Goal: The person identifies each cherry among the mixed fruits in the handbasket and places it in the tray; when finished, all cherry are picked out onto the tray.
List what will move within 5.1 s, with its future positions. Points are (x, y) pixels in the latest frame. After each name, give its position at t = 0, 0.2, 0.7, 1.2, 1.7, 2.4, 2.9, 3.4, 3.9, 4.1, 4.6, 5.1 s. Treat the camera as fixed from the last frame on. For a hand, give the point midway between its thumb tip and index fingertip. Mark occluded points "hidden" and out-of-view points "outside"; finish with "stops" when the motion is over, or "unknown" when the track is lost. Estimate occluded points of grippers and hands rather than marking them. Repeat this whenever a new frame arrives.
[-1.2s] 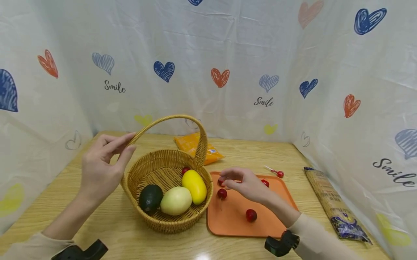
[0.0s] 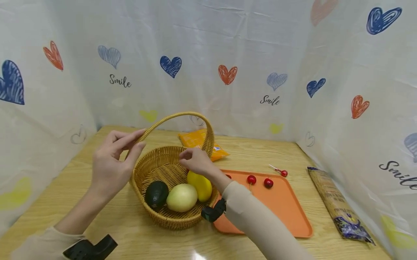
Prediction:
dark red cherry: hidden hidden hidden hidden hidden (175, 165) (179, 166) (195, 170) (225, 167) (244, 172) (280, 193) (286, 203)
right hand: (175, 161) (174, 161) (182, 156) (176, 162) (176, 167) (171, 164) (175, 167) (191, 172) (223, 168) (242, 173) (279, 195) (285, 206)

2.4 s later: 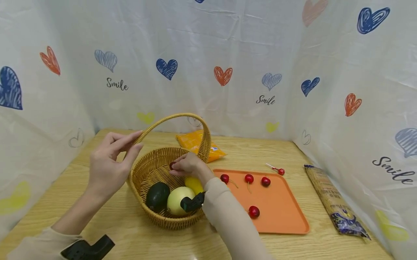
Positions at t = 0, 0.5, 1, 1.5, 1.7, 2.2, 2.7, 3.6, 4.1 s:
dark red cherry: (173, 165) (176, 167) (191, 170) (221, 166) (240, 171) (276, 191) (282, 201) (278, 209) (278, 218)
right hand: (169, 165) (172, 168) (188, 172) (219, 168) (238, 172) (275, 193) (282, 204) (275, 212) (280, 200)

